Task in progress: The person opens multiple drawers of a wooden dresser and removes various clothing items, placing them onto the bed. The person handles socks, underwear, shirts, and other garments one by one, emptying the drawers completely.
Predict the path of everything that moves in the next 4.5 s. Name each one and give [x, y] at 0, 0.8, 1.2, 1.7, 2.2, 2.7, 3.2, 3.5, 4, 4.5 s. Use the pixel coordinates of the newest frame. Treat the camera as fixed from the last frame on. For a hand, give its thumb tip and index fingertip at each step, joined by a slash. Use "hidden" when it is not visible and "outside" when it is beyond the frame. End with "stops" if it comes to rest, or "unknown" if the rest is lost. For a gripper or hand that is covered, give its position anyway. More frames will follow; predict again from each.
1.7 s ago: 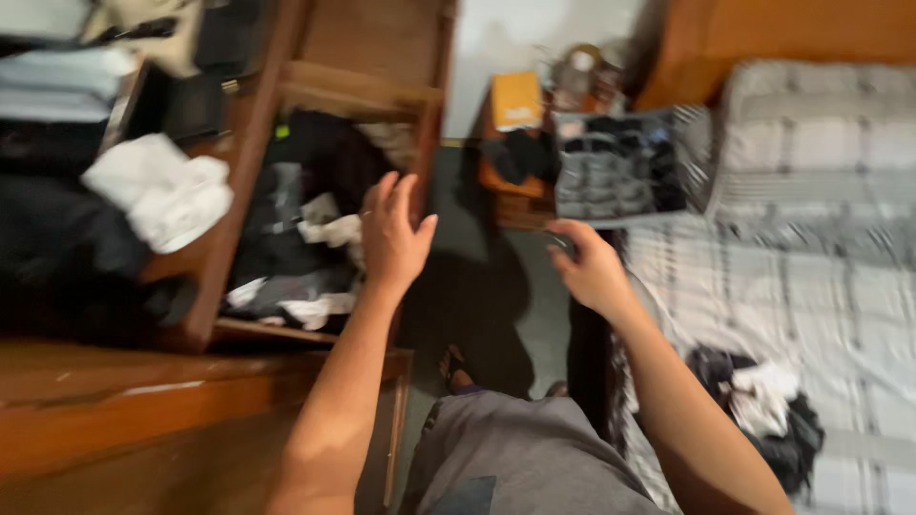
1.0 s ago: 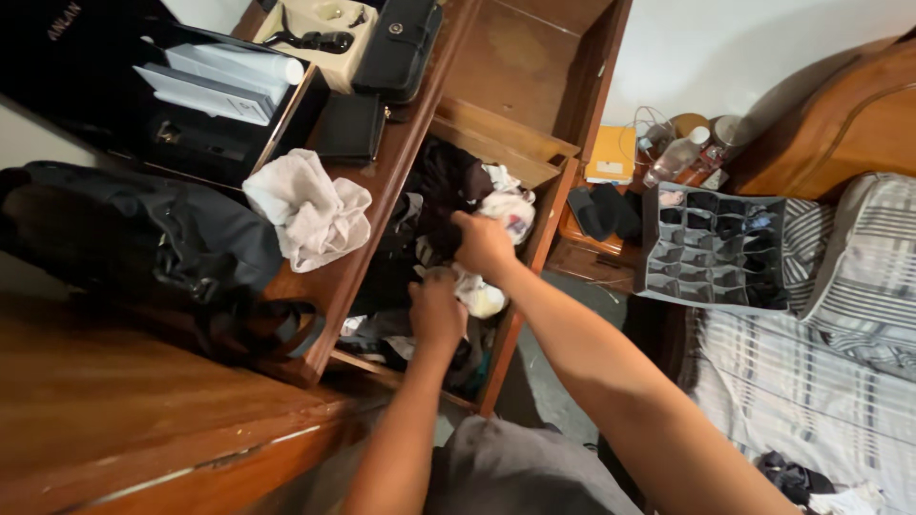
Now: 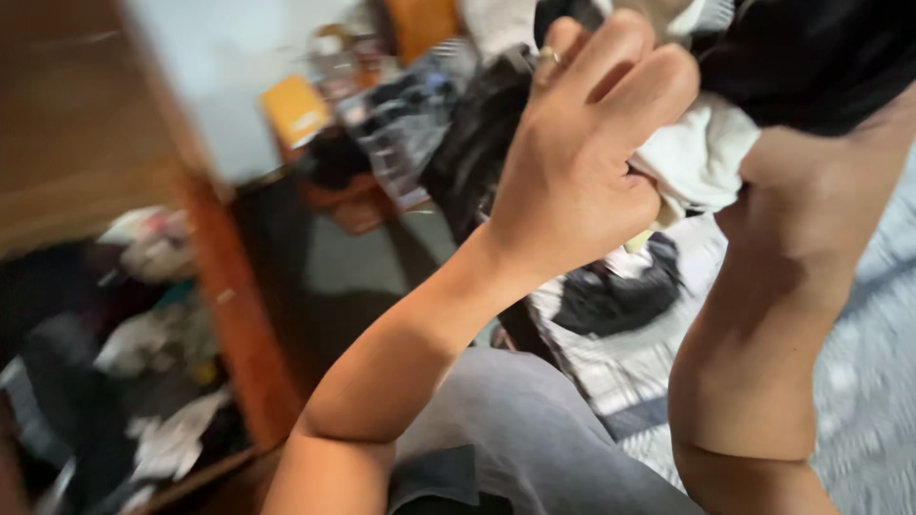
bunch of black and cream socks: [701, 107] [635, 282] [635, 282] [635, 282] hidden hidden hidden hidden hidden hidden
bundle of black, white and patterned underwear: [136, 336] [136, 336] [136, 336] [136, 336] [136, 336] [105, 382] outside outside [611, 88] [755, 251]
left hand: [638, 143]/[662, 113] [498, 242]/[496, 202] [353, 312]/[337, 287] [349, 319]/[332, 296] [213, 424]/[138, 400] [140, 399]/[137, 396] outside outside [628, 118]/[624, 109] [687, 278]/[720, 264]
right hand: [719, 121]/outside [593, 291]/[602, 280] [530, 340]/[516, 326] [592, 310]/[592, 309] [222, 297]/[187, 269] [178, 321]/[154, 319] [22, 266]/outside outside [608, 112]/[629, 83] [710, 297]/[723, 293]

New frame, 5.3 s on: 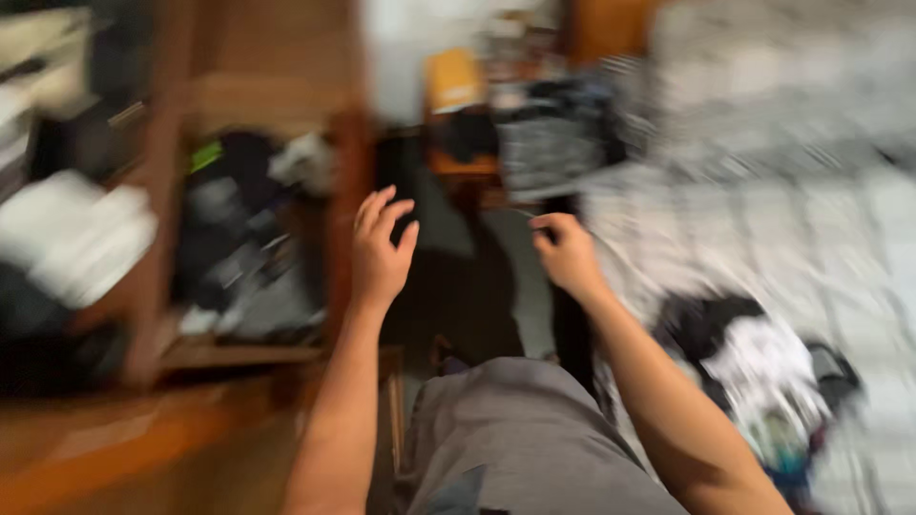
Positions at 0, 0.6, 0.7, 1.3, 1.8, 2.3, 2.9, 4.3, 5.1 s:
bunch of black garments: [229, 229] [232, 233] [230, 216] [490, 178] [815, 360] [736, 330] [736, 330] hidden hidden
bunch of white, gray and neon socks: hidden hidden hidden [251, 289] [251, 289] [251, 289] [277, 298] [905, 273] [788, 374]
left hand: [412, 229]/[405, 209] [238, 257]/[201, 230] [247, 239]/[236, 220] [485, 219]/[470, 176] [762, 388]/[840, 352] [464, 247]/[450, 199] [285, 309]/[229, 261] [889, 366]/outside [520, 267]/[522, 229]
right hand: [537, 233]/[535, 221] [299, 242]/[285, 226] [299, 239]/[280, 213] [484, 201]/[495, 144] [807, 418]/[891, 411] [607, 284]/[625, 252] [324, 286]/[300, 249] [824, 311]/[858, 291] [592, 267]/[608, 250]

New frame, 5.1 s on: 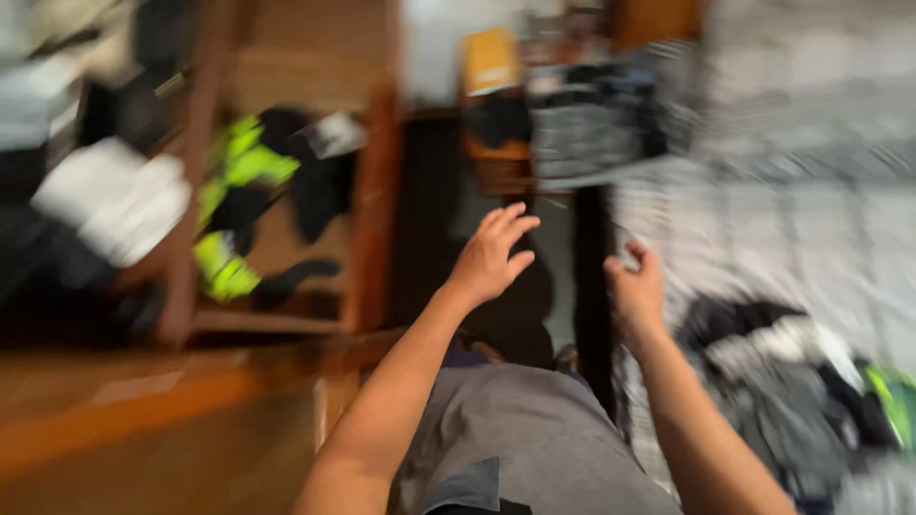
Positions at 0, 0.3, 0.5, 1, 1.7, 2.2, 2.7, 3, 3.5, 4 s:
bunch of neon yellow and black socks: [265, 186] [265, 186] [265, 186] [285, 186] [275, 183] [292, 221] [243, 164] [264, 126] [779, 252] [814, 329]
left hand: [528, 257]/[532, 219] [339, 258]/[313, 238] [310, 267]/[255, 246] [277, 230]/[252, 245] [306, 252]/[299, 248] [318, 248]/[264, 272] [269, 185]/[234, 187] [288, 160]/[220, 138] [741, 296]/[721, 239] [705, 332]/[699, 293]
right hand: [606, 262]/[625, 246] [407, 169]/[411, 139] [312, 194]/[306, 148] [277, 204]/[259, 141] [322, 188]/[299, 172] [314, 199]/[281, 180] [281, 178]/[257, 142] [296, 133]/[297, 85] [778, 295]/[829, 273] [796, 364]/[831, 337]

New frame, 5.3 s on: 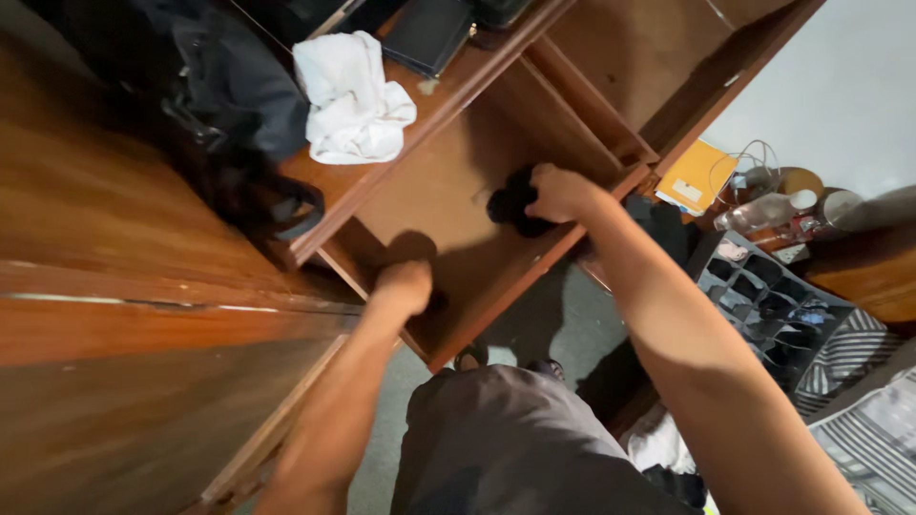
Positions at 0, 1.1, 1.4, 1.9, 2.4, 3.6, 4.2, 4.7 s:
small wooden drawer with metal lock: [465, 207] [465, 207] [465, 207] [465, 207] [465, 207] [446, 184] [472, 156] [468, 159]
small wooden drawer with chipped front: [666, 64] [666, 64] [666, 64] [666, 64] [666, 64] [666, 64] [681, 7] [641, 6]
black sock: [518, 203] outside [770, 507] [770, 507] [770, 507] hidden hidden hidden
small dark sock: hidden [551, 194] [543, 190] [846, 514] outside hidden hidden hidden
left hand: [420, 276]/[419, 274] [542, 204]/[556, 175] [527, 184]/[529, 180] outside [516, 322]/[500, 309] [547, 227]/[523, 203] [520, 141]/[511, 116] [522, 144]/[515, 123]
right hand: [530, 211]/[537, 185] outside [746, 514]/[762, 502] [807, 514]/[824, 494] [706, 355]/[701, 336] [702, 75]/[763, 40] [690, 35]/outside [628, 8]/outside

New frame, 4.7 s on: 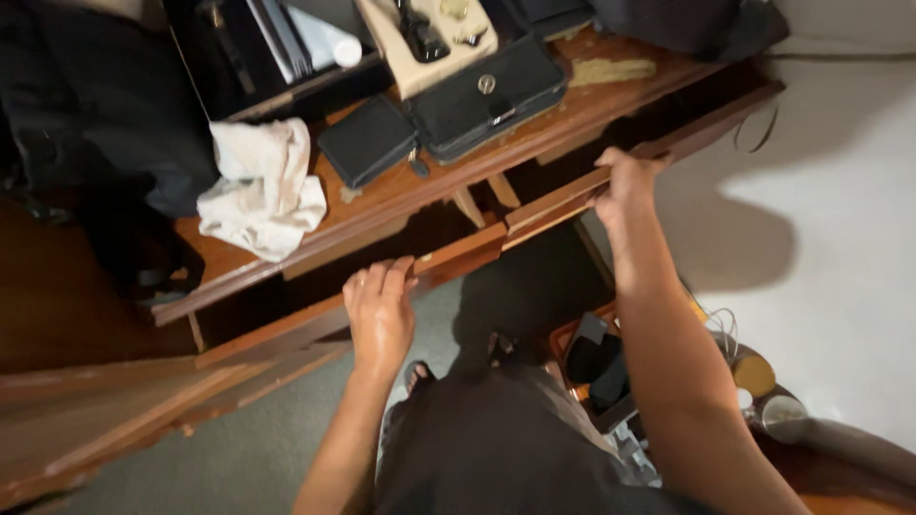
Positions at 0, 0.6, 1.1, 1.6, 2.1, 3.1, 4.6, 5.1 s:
small wooden drawer with chipped front: [637, 150] [568, 205] stops
wide wooden drawer: hidden hidden hidden [466, 268] [473, 269] [515, 307] [501, 309] [501, 309]
left hand: [413, 280]/[409, 260] [395, 351]/[397, 337] [357, 288]/[370, 276] [366, 284]/[372, 267] [355, 286]/[369, 267] [413, 396]/[422, 377] [436, 401]/[443, 392] [397, 368]/[385, 355]
right hand: [599, 164]/[668, 153] [613, 267]/[573, 261] [572, 194]/[554, 194] [596, 184]/[572, 181] [603, 178]/[573, 170] [641, 296]/[616, 285] [633, 376]/[610, 362] [554, 331]/[535, 322]

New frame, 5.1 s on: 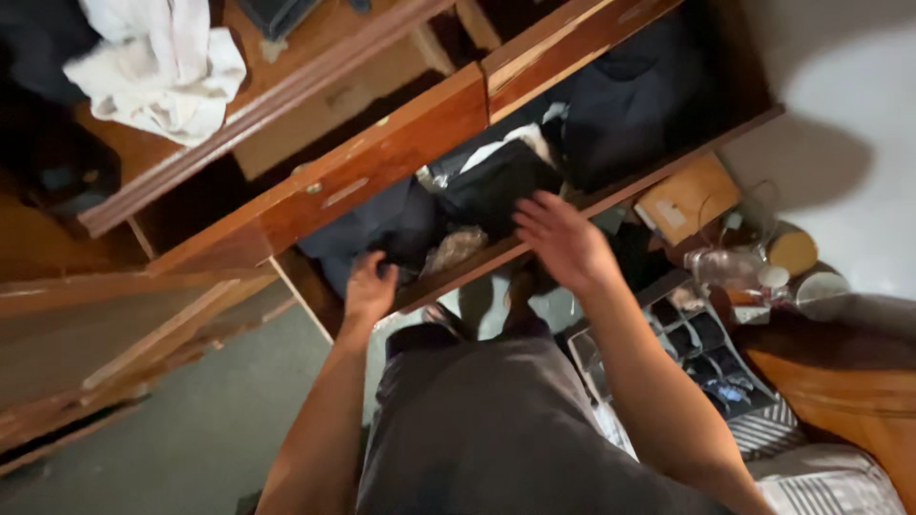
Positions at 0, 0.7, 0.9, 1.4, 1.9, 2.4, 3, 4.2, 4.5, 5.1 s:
clear plastic packet with beige contents: [454, 252] [445, 245] [463, 221] [450, 356] outside outside outside hidden hidden hidden
dark navy folded clothes: [372, 232] [372, 232] [372, 232] [372, 232] [372, 232] [372, 232] [372, 232] [372, 232] [389, 249] [382, 255]
left hand: [394, 263]/[381, 251] [341, 289]/[336, 271] [345, 294]/[346, 276] [425, 373]/[448, 336] outside outside outside [346, 263]/[341, 257] [343, 233]/[336, 250] [337, 236]/[351, 237]
right hand: [560, 207]/[539, 200] [469, 236]/[469, 223] [492, 228]/[502, 213] [455, 372]/[461, 365] outside outside outside [414, 241]/[459, 223] [412, 213]/[457, 193] [377, 222]/[411, 185]

